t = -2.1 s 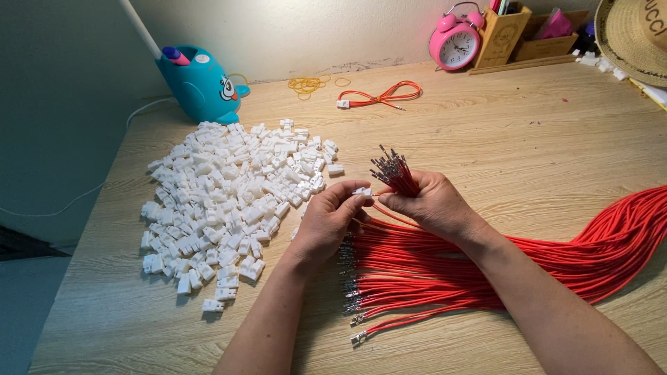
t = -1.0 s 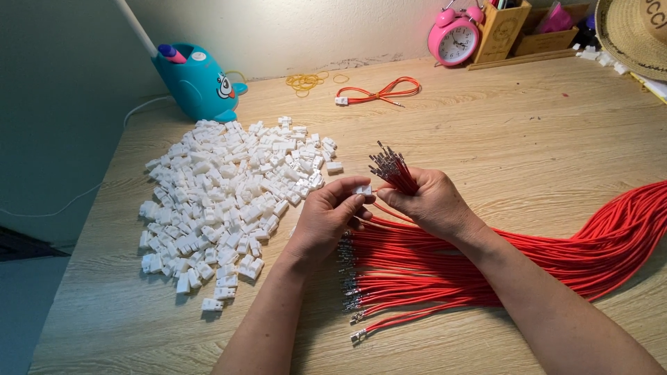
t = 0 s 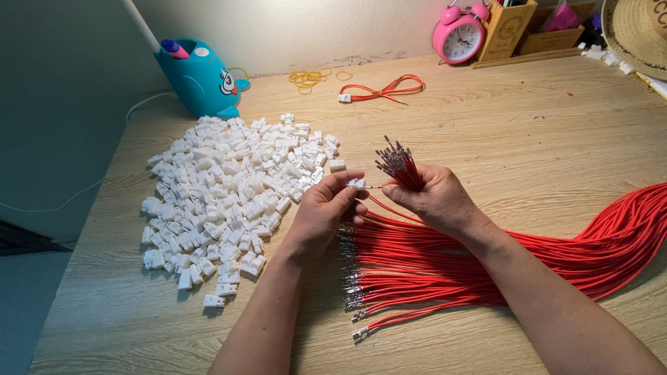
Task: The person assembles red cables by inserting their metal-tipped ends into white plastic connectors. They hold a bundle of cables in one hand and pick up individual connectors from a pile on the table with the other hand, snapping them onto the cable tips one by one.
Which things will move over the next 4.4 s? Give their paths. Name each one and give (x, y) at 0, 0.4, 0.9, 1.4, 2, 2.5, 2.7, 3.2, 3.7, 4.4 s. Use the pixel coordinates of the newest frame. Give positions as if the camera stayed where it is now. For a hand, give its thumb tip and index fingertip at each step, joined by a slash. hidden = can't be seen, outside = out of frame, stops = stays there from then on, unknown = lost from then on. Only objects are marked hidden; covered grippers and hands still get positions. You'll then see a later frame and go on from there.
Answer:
left hand: (356, 188)/(364, 174) (358, 189)/(368, 176) (362, 192)/(369, 179) (367, 190)/(373, 177) stops

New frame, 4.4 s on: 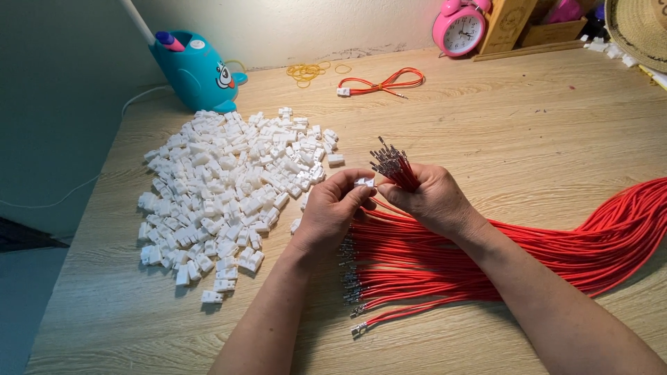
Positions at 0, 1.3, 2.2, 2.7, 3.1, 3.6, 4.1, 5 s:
bundle of red cables: (399, 171) (402, 170) (395, 172) (391, 169) (390, 167) (390, 167) (390, 169) (383, 177)
left hand: (368, 187)/(372, 174) (370, 189)/(374, 174) (370, 188)/(375, 174) (351, 186)/(358, 184) (368, 191)/(377, 181) (358, 166)/(359, 155) (364, 171)/(364, 173) (347, 173)/(356, 168)
right hand: (377, 190)/(378, 186) (380, 190)/(379, 185) (377, 187)/(377, 184) (379, 187)/(379, 176) (375, 186)/(382, 178) (373, 183)/(380, 195) (371, 184)/(378, 193) (363, 192)/(367, 195)

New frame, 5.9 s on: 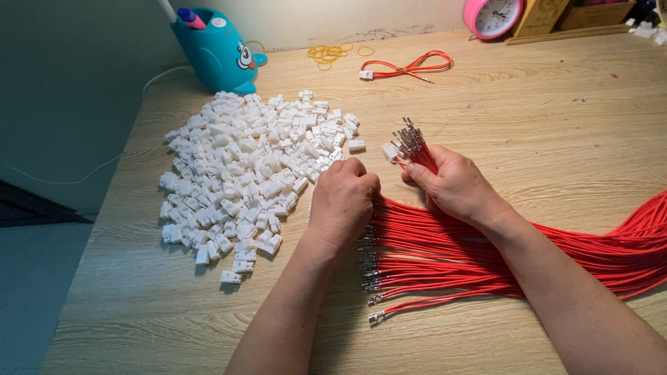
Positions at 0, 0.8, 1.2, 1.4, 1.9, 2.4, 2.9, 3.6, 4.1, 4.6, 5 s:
white plastic connector: (390, 151) (394, 148) (396, 147) (397, 146) (392, 151) (392, 151) (393, 152) (397, 157) (404, 157) (388, 152) (393, 157)
white plastic connector: (356, 145) (371, 149) (377, 151) (378, 152) (378, 154) (379, 154) (384, 158) (390, 162) (397, 161) (390, 176) (387, 176)
left hand: (373, 183)/(374, 191) (381, 144)/(379, 136) (373, 154)/(375, 144) (372, 156)/(377, 143) (374, 157)/(380, 143) (375, 158)/(381, 143) (380, 159)/(386, 146) (392, 161)/(392, 149) (399, 158)/(397, 147) (388, 157)/(381, 134) (390, 153)/(391, 150)

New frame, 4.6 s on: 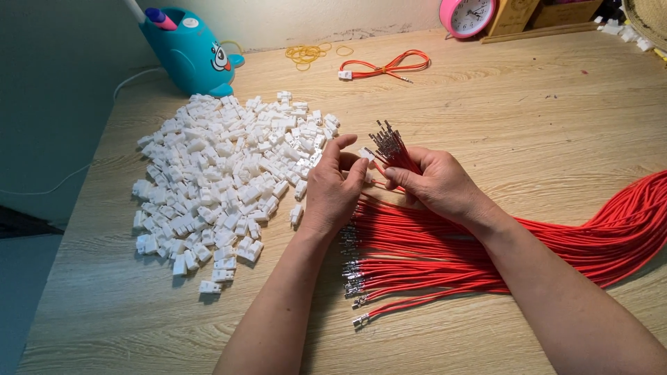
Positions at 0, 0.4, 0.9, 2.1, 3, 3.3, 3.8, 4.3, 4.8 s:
bundle of red cables: (397, 153) (398, 155) (389, 165) (395, 156) (396, 156) (399, 155) (403, 148) (405, 148) (400, 153)
white plastic connector: (366, 155) (371, 160) (385, 144) hidden hidden hidden hidden hidden hidden
white plastic connector: hidden hidden hidden hidden (316, 143) (315, 166) (352, 149) (347, 144) (345, 151)
left hand: (366, 161)/(358, 138) (368, 157)/(369, 154) (351, 153)/(355, 156) (335, 125)/(335, 128) (327, 165)/(322, 147) (331, 160)/(326, 140) (359, 152)/(354, 135) (347, 151)/(343, 137) (345, 152)/(343, 137)
right hand: (380, 171)/(385, 178) (382, 169)/(386, 175) (374, 180)/(380, 183) (390, 173)/(389, 164) (387, 167)/(389, 169) (387, 167)/(390, 167) (393, 161)/(391, 159) (391, 164)/(389, 162) (385, 164)/(388, 164)

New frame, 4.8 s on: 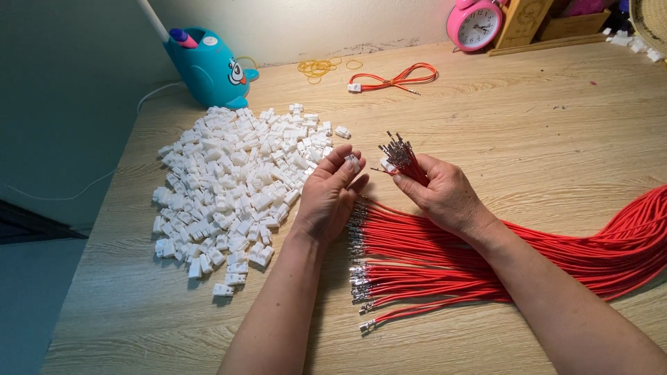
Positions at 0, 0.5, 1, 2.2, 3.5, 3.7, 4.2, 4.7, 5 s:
white plastic connector: (352, 160) (365, 167) (363, 167) (367, 166) (370, 169) (376, 172) (378, 170) (378, 172) (383, 173)
left hand: (352, 162)/(350, 147) (361, 166)/(361, 150) (358, 168)/(358, 153) (358, 169)/(359, 156) (370, 169)/(366, 156) (374, 172)/(372, 158) (376, 170)/(374, 157) (376, 171)/(373, 158) (380, 173)/(379, 161)

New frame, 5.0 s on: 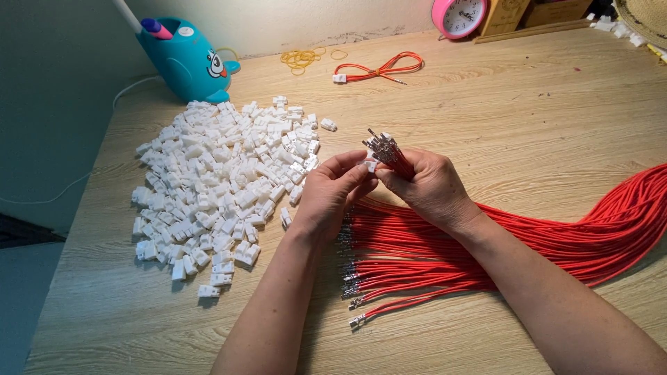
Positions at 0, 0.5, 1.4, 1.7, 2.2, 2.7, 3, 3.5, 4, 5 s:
white plastic connector: (370, 166) (365, 160) (370, 148) hidden hidden hidden hidden hidden hidden hidden
white plastic connector: (328, 124) (328, 124) (338, 128) hidden hidden hidden hidden (350, 154) (357, 158) (363, 162)
left hand: (367, 166)/(365, 154) (357, 162)/(358, 149) (337, 133)/(340, 124) (368, 159)/(375, 153) (375, 153)/(376, 148) (366, 160)/(367, 156) (369, 161)/(369, 155) (354, 157)/(350, 138) (346, 151)/(344, 153) (351, 154)/(351, 155)

